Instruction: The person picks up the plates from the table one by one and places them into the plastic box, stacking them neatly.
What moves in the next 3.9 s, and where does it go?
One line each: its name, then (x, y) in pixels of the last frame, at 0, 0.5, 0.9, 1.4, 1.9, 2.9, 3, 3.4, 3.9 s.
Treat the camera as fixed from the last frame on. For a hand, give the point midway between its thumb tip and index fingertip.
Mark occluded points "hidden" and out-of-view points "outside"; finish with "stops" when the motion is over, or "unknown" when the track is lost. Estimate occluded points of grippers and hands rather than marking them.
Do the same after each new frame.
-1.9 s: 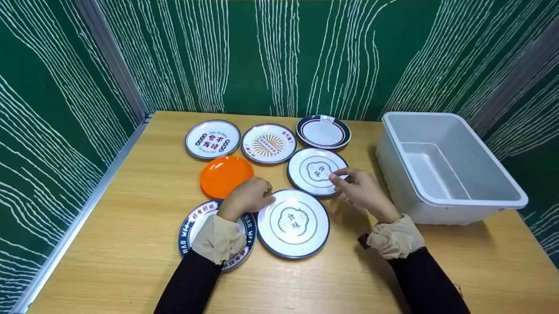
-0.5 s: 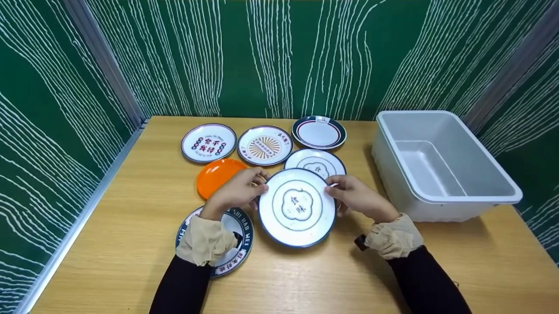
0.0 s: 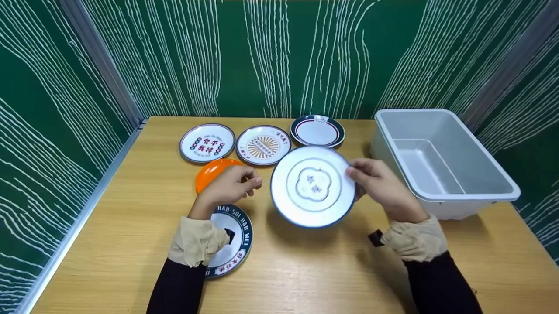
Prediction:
white plate with blue rim and flower outline: (313, 186) (342, 147) (381, 129) (431, 114) (436, 127) (421, 148) stops
white plate with dark blue lettered border: (225, 242) (225, 242) (225, 242) (222, 242) (226, 243) (241, 245) (244, 244) (252, 239) (251, 239)
left hand: (272, 181) (260, 193) (255, 210) (254, 216) (257, 211) (248, 211) stops
right hand: (353, 170) (390, 146) (431, 129) (479, 114) (490, 124) (452, 143) (451, 146) (452, 145) (454, 137)

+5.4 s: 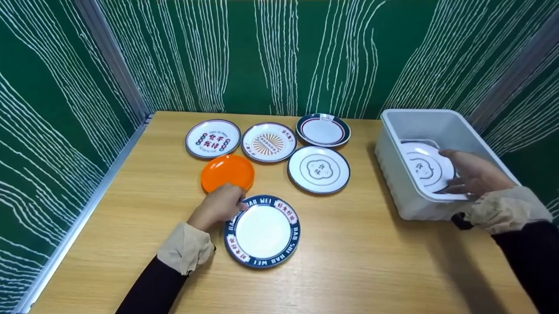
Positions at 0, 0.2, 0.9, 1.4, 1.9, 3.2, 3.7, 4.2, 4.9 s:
white plate with dark blue lettered border: (262, 231) (263, 230) (279, 160) (303, 155) (347, 133) (460, 151) (451, 167) (441, 167) (426, 166)
left hand: (258, 206) (259, 202) (256, 154) (278, 160) (252, 155) (219, 174) (220, 176) (220, 177) (217, 172)

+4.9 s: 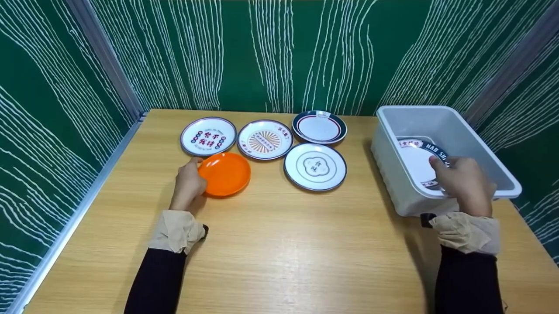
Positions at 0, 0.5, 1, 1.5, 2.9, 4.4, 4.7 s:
white plate with dark blue lettered border: (422, 163) (452, 160) stops
small orange plate: (224, 174) (226, 171) (244, 157) (283, 160) (444, 122) (431, 159) (423, 158)
left hand: (212, 170) (214, 166) (234, 154) (263, 159) (289, 175) (297, 168) (299, 171)
right hand: (450, 158) (455, 144) (418, 135) (347, 153) (477, 126) (460, 156) (455, 146)

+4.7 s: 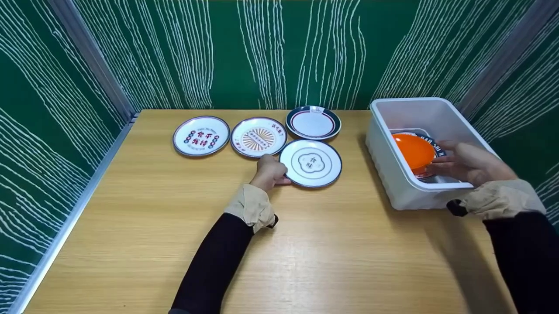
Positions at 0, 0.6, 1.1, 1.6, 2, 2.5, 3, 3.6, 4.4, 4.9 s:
white plate with blue rim and flower outline: (310, 163) (308, 165) (310, 170) (323, 154) (330, 151) (355, 142) (413, 125) (451, 133) (446, 154) (433, 149)
left hand: (294, 167) (296, 166) (294, 166) (294, 154) (298, 156) (280, 147) (242, 145) (211, 143) (195, 157) (189, 159)
right hand: (449, 138) (439, 138) (442, 121) (399, 135) (374, 143) (401, 136) (462, 122) (492, 131) (480, 140) (451, 149)

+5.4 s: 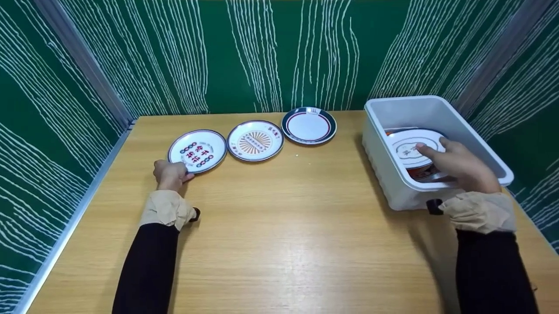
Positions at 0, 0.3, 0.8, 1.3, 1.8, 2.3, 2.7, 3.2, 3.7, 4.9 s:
white plate with blue rim and flower outline: (413, 149) (405, 151) (402, 155) stops
white plate with red characters and chain pattern: (197, 152) (197, 154) (196, 154) (198, 150) (233, 142) (293, 158) (313, 160) (368, 131) (438, 123) (426, 145)
left hand: (185, 166) (187, 169) (188, 167) (190, 164) (219, 152) (270, 163) (274, 158) (246, 156) (239, 149) (247, 155)

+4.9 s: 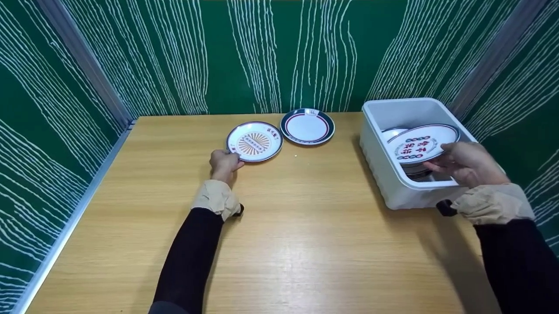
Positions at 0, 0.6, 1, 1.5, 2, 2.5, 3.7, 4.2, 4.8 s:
white plate with red characters and chain pattern: (422, 144) (413, 147) (400, 150) stops
white plate with orange sunburst: (254, 141) (254, 143) (253, 147) (250, 155) (256, 159) (285, 158) (404, 123) (428, 134) (423, 146)
left hand: (247, 155) (247, 156) (244, 157) (242, 154) (245, 160) (270, 161) (292, 161) (295, 145) (305, 136)
right hand: (451, 141) (447, 132) (453, 131) (452, 129) (420, 120) (349, 154) (450, 127) (475, 134) (461, 141)

